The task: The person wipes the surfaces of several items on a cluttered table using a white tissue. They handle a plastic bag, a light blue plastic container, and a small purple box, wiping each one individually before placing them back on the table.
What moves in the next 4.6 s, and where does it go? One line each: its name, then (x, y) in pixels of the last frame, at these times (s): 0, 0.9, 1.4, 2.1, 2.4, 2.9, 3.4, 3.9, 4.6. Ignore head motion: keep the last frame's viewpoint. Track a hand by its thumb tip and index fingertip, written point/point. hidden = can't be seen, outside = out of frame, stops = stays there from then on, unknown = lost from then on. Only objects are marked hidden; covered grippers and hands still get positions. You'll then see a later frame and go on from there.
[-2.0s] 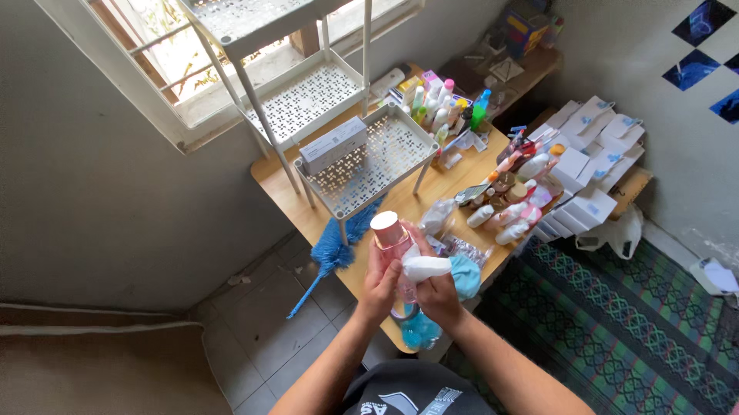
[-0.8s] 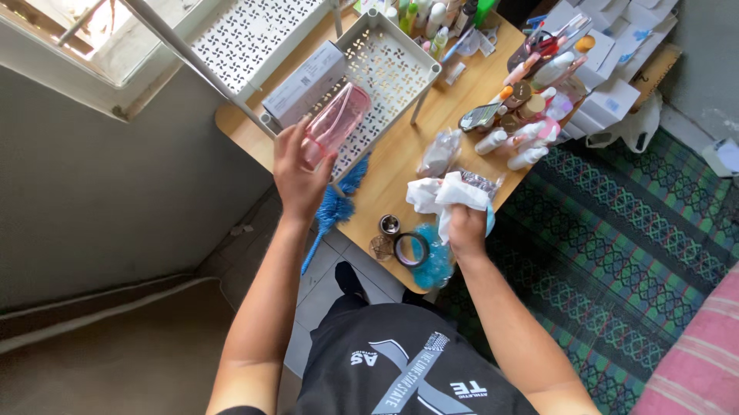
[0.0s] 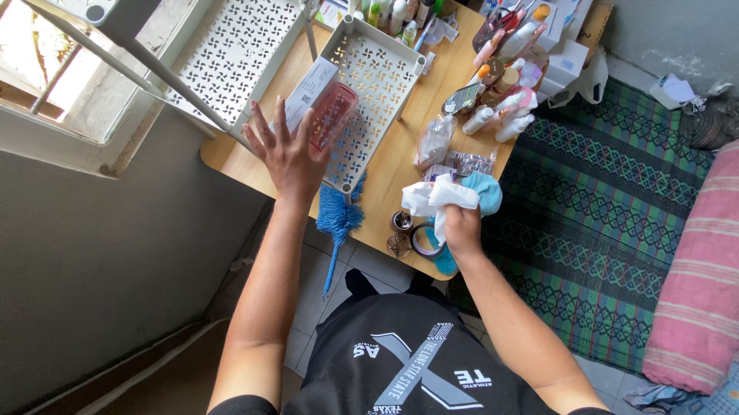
pink translucent bottle: (330, 115) (318, 130) stops
white tissue: (440, 198) (461, 212) (531, 233) (592, 276) (566, 251) (537, 210) (480, 177) (483, 177) (527, 239)
clear zip bag of blister packs: (468, 163) (468, 163) (468, 163) (468, 163) (468, 163) (468, 163) (468, 163) (461, 155) (507, 177)
left hand: (330, 143)/(311, 116) (349, 183)/(347, 170) (429, 229)/(432, 217) (529, 273)/(532, 262) (503, 253)/(505, 241) (484, 206)/(485, 196) (456, 211)/(453, 203) (452, 211)/(449, 201) (482, 189)/(466, 167)
right hand: (444, 195)/(434, 189) (470, 209)/(458, 200) (541, 227)/(533, 219) (599, 278)/(592, 261) (575, 252)/(569, 236) (543, 199)/(533, 184) (481, 164)/(473, 158) (485, 168)/(477, 155) (526, 232)/(514, 223)

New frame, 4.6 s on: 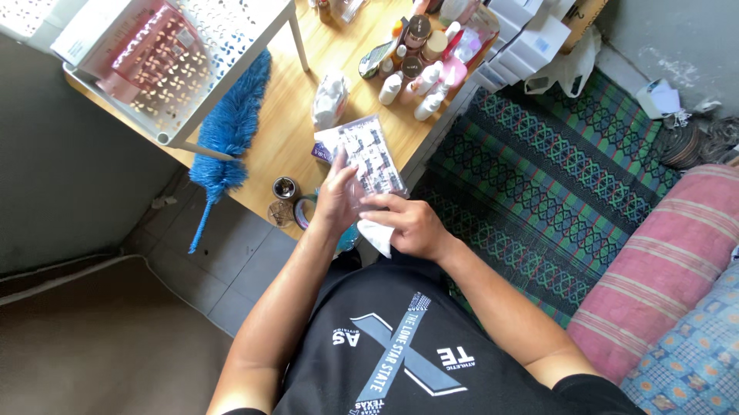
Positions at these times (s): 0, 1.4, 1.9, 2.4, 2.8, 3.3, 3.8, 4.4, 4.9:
white tissue: (376, 234) (322, 218) (415, 162) (355, 190) (374, 214) (366, 247) (439, 284) (460, 327) (426, 351)
clear zip bag of blister packs: (364, 159) (316, 162) (360, 190) (320, 169) (345, 203) (329, 194) (413, 227) (415, 297) (386, 345)
left hand: (353, 168)/(353, 140) (293, 173)/(313, 150) (338, 170)/(346, 151) (321, 186)/(336, 152) (350, 209)/(373, 180) (321, 203)/(343, 174) (399, 232)/(412, 195) (409, 311)/(400, 273) (386, 357)/(376, 303)
right hand: (379, 226)/(366, 213) (331, 226)/(311, 205) (405, 179)/(391, 160) (345, 206)/(338, 175) (364, 236)/(361, 200) (358, 273)/(352, 241) (428, 299)/(425, 268) (456, 355)/(445, 331) (420, 377)/(407, 353)

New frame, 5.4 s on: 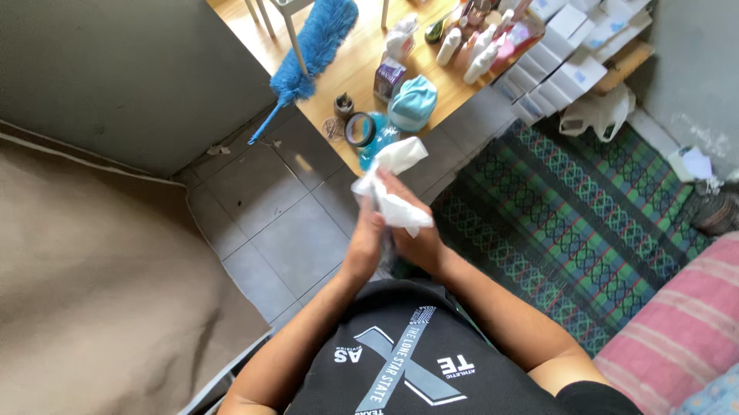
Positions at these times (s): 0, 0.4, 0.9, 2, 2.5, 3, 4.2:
white tissue: (398, 190) (357, 211) (319, 202) (403, 118) (394, 86) (372, 105) (337, 116)
clear zip bag of blister packs: (368, 190) (331, 186) (281, 180) (344, 105) (366, 101) (328, 79) (310, 84)
left hand: (377, 214)/(374, 180) (327, 211)/(338, 183) (296, 202)/(292, 172) (342, 110)/(336, 87) (358, 92)/(359, 81) (321, 61)/(328, 62) (292, 70)/(306, 65)
right hand: (383, 211)/(379, 185) (342, 230)/(338, 198) (320, 232)/(311, 202) (402, 133)/(391, 108) (385, 103)/(384, 91) (356, 111)/(351, 105) (338, 118)/(340, 99)

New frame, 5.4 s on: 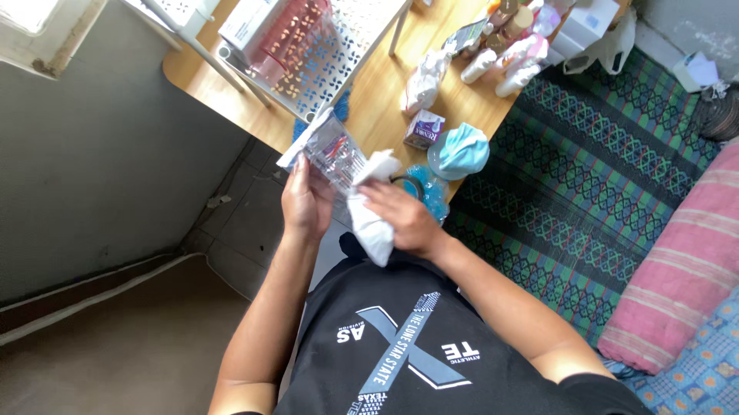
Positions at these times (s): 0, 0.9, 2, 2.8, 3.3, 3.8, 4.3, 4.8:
white tissue: (371, 211) (415, 100) (319, 53) (356, 31) (491, 56) (502, 100) (457, 46) (487, 139)
clear zip bag of blister packs: (331, 158) (368, 92) (290, 67) (274, 57) stops
white cotton pad pack with red stripe: (425, 81) (425, 81) (425, 81) (425, 81) (415, 75) (413, 75) (403, 79) (411, 140)
left hand: (299, 155)/(314, 142) (376, 102)/(378, 88) (260, 82)/(255, 81) (269, 96)/(265, 86) (417, 99)/(393, 66) (397, 90)/(384, 69) (392, 92)/(392, 76) (372, 135)/(379, 118)
right hand: (375, 221)/(365, 200) (409, 83)/(398, 73) (314, 41)/(297, 21) (357, 18)/outside (495, 42)/(494, 23) (506, 91)/(503, 80) (447, 104)/(442, 73) (488, 145)/(477, 135)

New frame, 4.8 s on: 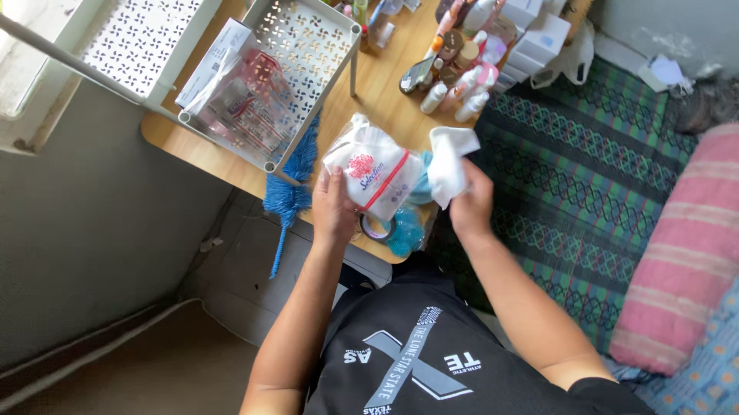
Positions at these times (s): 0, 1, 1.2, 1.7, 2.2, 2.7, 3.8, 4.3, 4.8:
white tissue: (448, 161) (494, 259) (538, 255) (634, 318) (654, 354) (618, 363) outside outside (736, 354)
white cotton pad pack with red stripe: (372, 169) (455, 234) (508, 270) (566, 299) (566, 292) (582, 323) (695, 393) (713, 368) outside
left hand: (336, 168)/(343, 151) (442, 247)/(435, 191) (492, 273)/(494, 232) (540, 280)/(559, 265) (552, 266)/(566, 270) (586, 307)/(588, 296) (702, 379)/(697, 331) (703, 358)/(696, 334) outside/(737, 285)
right hand: (449, 166)/(439, 158) (494, 283)/(487, 250) (528, 287)/(525, 258) (621, 347)/(626, 316) (624, 364)/(645, 343) (595, 380)/(592, 364) outside/(693, 398) outside (718, 374)/outside

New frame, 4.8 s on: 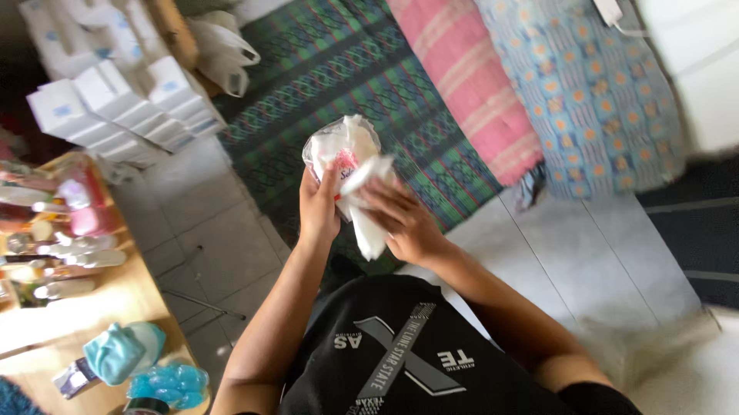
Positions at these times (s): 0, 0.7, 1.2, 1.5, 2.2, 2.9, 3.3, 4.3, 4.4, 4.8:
white tissue: (367, 205) (255, 177) (229, 161) (250, 204) (284, 194) (351, 311) (356, 332) (252, 251) (254, 236) (246, 223)
white cotton pad pack with red stripe: (343, 159) (219, 170) (199, 191) (221, 229) (297, 246) (374, 387) (371, 394) (273, 291) (274, 279) (263, 263)
left hand: (330, 162)/(332, 149) (215, 183)/(215, 171) (209, 194)/(202, 189) (233, 233)/(219, 235) (285, 277)/(267, 285) (389, 380)/outside (389, 382)/outside (284, 280)/(262, 304) (282, 271)/(259, 297) (268, 252)/(241, 292)
right hand: (384, 225)/(360, 204) (284, 186)/(240, 180) (261, 161)/(223, 162) (287, 199)/(254, 211) (296, 206)/(288, 223) (369, 310)/(376, 316) (389, 327)/(382, 343) (285, 236)/(296, 247) (280, 232)/(299, 237) (286, 211)/(276, 236)

